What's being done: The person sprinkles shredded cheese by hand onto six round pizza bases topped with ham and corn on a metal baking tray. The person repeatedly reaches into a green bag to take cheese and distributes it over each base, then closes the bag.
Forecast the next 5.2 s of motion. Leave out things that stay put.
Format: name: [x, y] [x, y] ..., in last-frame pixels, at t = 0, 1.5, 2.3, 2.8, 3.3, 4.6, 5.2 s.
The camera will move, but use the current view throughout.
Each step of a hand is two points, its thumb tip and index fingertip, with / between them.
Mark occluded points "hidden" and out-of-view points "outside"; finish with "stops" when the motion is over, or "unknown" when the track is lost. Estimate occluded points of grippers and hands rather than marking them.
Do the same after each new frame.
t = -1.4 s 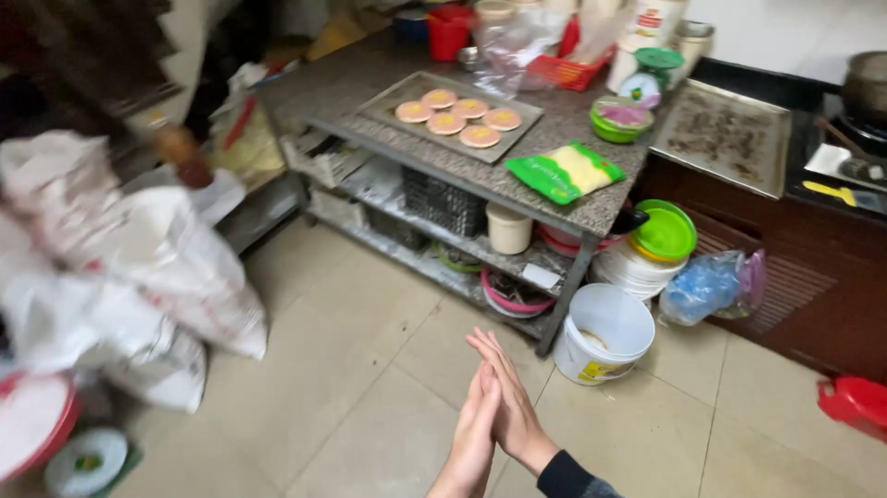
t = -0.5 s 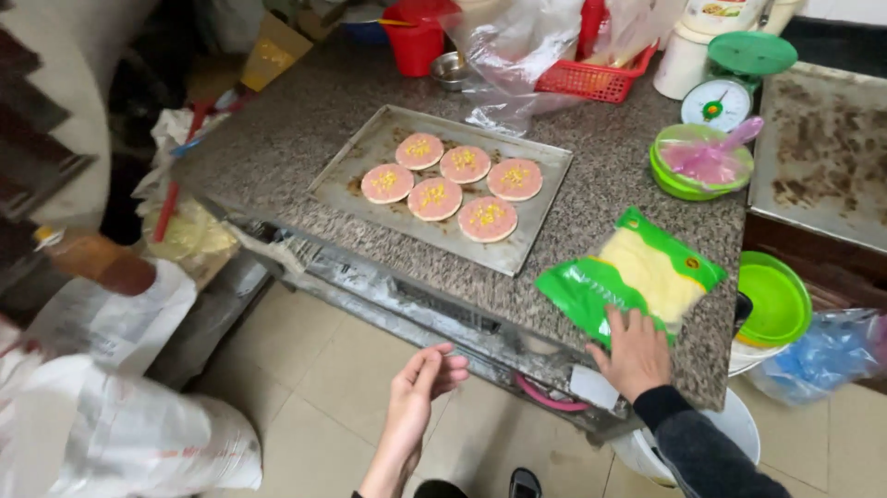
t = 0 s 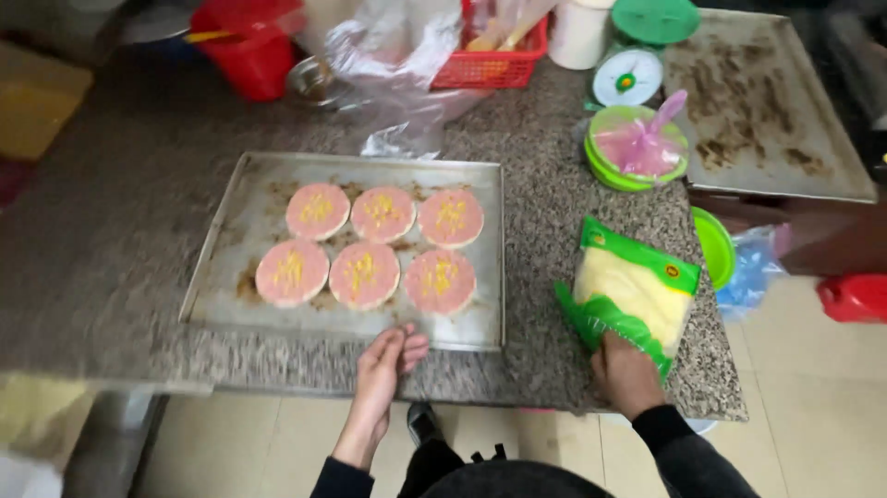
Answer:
green bag of shredded mozzarella: [631, 295] [592, 279] [625, 283] [617, 278] [623, 277] stops
left hand: [399, 334]/[416, 327] [532, 311]/[529, 308] [571, 282]/[565, 291] [562, 253]/[562, 258] [575, 263]/[568, 267] [571, 252]/[560, 266] [576, 255]/[559, 262]
right hand: [600, 355]/[608, 353] [644, 281]/[646, 285] [652, 257]/[655, 260] [590, 229]/[591, 236] [574, 252]/[574, 264] [570, 274]/[567, 278] [566, 273]/[566, 277]

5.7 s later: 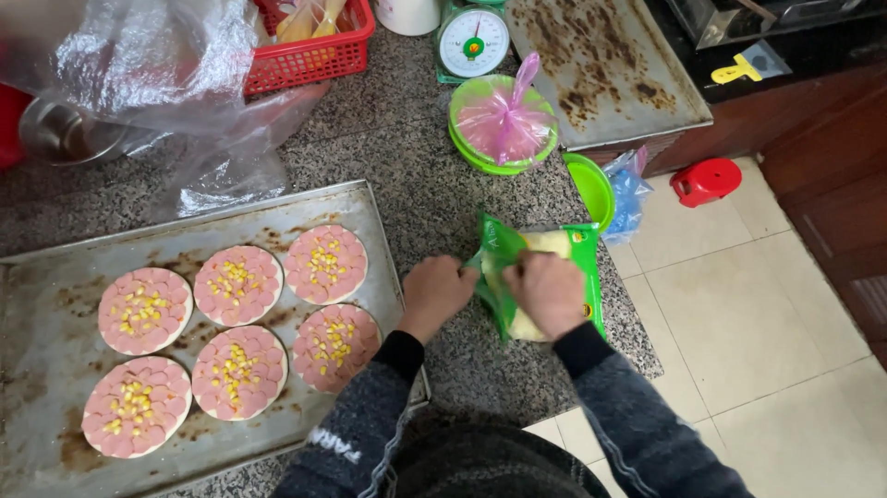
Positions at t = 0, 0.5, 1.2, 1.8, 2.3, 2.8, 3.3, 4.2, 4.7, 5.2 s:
handful of shredded cheese: hidden hidden hidden [473, 265] [465, 273] [465, 271] [457, 272] [424, 288] [286, 349] [135, 325]
left hand: [471, 270]/[457, 289] [465, 274]/[455, 278] [500, 278]/[486, 259] [476, 270]/[471, 266] [458, 264]/[458, 262] [477, 271]/[470, 263] [457, 273]/[453, 266] [422, 290]/[418, 274] [290, 347]/[290, 332] [128, 318]/[138, 301]
right hand: [518, 271]/[525, 277] [553, 266]/[561, 274] [530, 272]/[511, 269] [520, 285]/[504, 259] [492, 278]/[475, 262] [480, 282]/[475, 266] [472, 281]/[474, 265] [437, 257]/[415, 260] [260, 329]/[269, 339] [101, 310]/[128, 306]

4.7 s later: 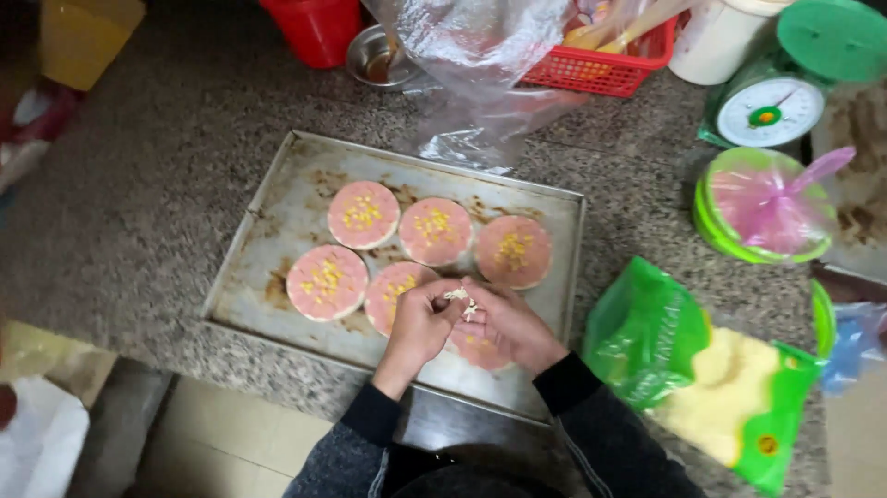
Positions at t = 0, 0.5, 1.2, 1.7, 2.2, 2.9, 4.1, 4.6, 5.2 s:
handful of shredded cheese: [462, 302] [361, 220] [364, 207] [363, 204] [361, 207] [365, 208] [365, 207] [362, 209] [360, 200]
left hand: [460, 302]/[467, 290] [361, 213]/[371, 204] [360, 203]/[368, 199] [352, 192]/[366, 186] [346, 194]/[356, 190] [360, 196]/[369, 193] [360, 208]/[364, 207] [353, 207]/[356, 210] [357, 205]/[362, 206]
right hand: [460, 274]/[453, 286] [350, 198]/[359, 204] [359, 201]/[370, 204] [359, 204]/[367, 204] [372, 212]/[383, 206] [376, 201]/[381, 201] [362, 213]/[369, 208] [377, 214]/[382, 217] [361, 207]/[370, 208]

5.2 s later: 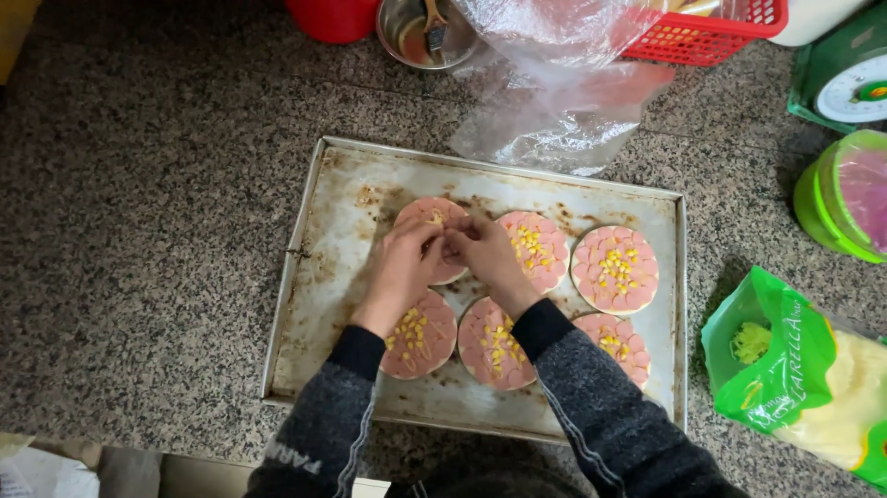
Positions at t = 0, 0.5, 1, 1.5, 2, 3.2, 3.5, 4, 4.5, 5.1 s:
left hand: [445, 240]/[446, 237] [417, 238]/[420, 234] [415, 241]/[421, 239] [431, 270]/[431, 229] [452, 270]/[447, 244] [531, 247]/[529, 250] [531, 247]/[533, 246] [534, 274]/[564, 238] [526, 285]/[556, 249] [538, 293]/[580, 252]
right hand: [439, 234]/[442, 230] [463, 233]/[457, 229] [457, 231]/[457, 243] [456, 242]/[450, 232] [492, 234]/[479, 242] [552, 247]/[542, 237] [564, 241]/[546, 225] [574, 233]/[554, 237] [599, 227]/[563, 228] [591, 236]/[552, 236]

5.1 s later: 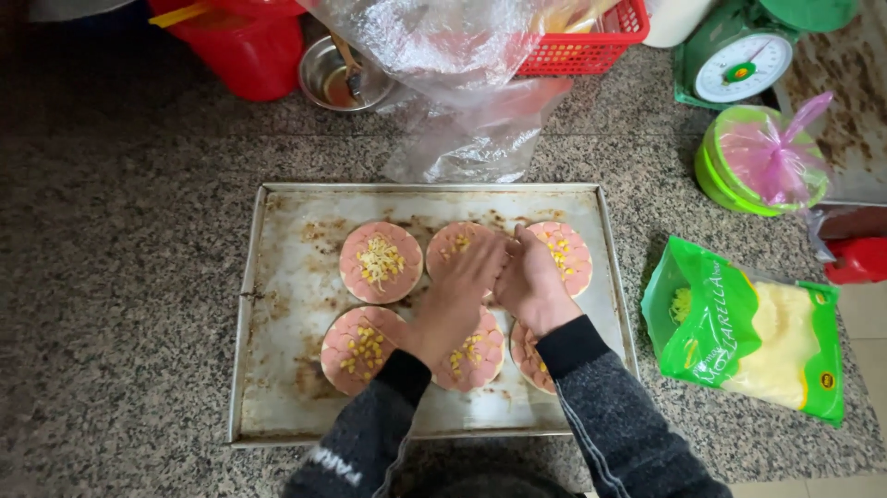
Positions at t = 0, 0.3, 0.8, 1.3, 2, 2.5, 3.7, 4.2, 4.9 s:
handful of shredded cheese: hidden hidden hidden [704, 311] [706, 309] [698, 308] [593, 284] [468, 256] [474, 254]
left hand: [477, 291]/[504, 246] [483, 301]/[510, 254] [545, 337]/[559, 305] [698, 312]/[696, 304] [708, 309]/[701, 300] [701, 308]/[691, 298] [601, 276]/[601, 267] [488, 261]/[489, 246] [473, 242]/[484, 230]
right hand: [518, 232]/[486, 239] [517, 236]/[486, 242] [674, 316]/[723, 271] [747, 347]/[754, 322] [707, 328]/[710, 299] [703, 316]/[704, 305] [609, 258]/[583, 259] [469, 247]/[469, 247] [471, 242]/[473, 242]

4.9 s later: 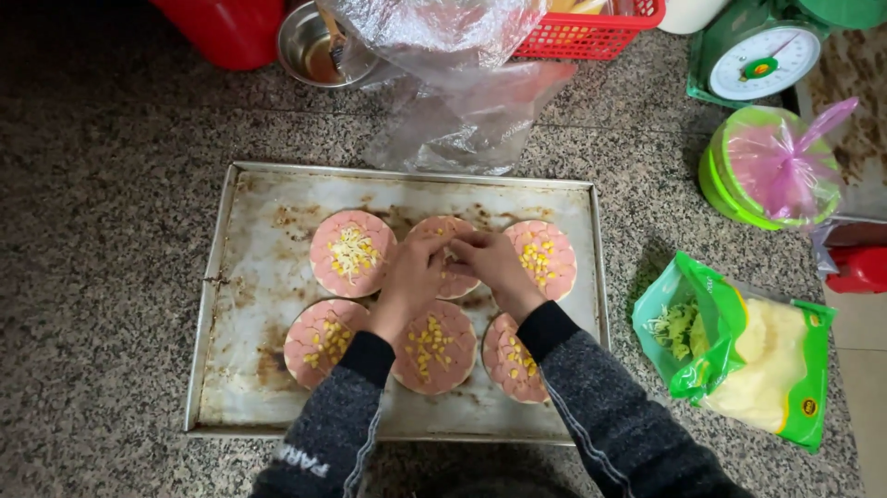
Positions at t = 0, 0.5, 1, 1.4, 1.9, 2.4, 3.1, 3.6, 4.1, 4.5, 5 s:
left hand: [447, 243]/[461, 230] [435, 259]/[447, 255] [437, 251]/[448, 250] [434, 237]/[449, 233] [433, 260]/[447, 254] [429, 248]/[450, 235] [453, 255]/[448, 260] [436, 261]/[440, 253] [449, 279]/[452, 267] [450, 273]/[456, 264] [470, 278]/[474, 271]
right hand: [447, 242]/[451, 239] [459, 254]/[457, 248] [457, 254]/[453, 245] [456, 236]/[454, 230] [474, 248]/[465, 240] [468, 245]/[461, 241] [453, 251]/[455, 250] [483, 244]/[476, 242] [508, 249]/[491, 247] [558, 259]/[545, 240] [551, 250]/[540, 240]

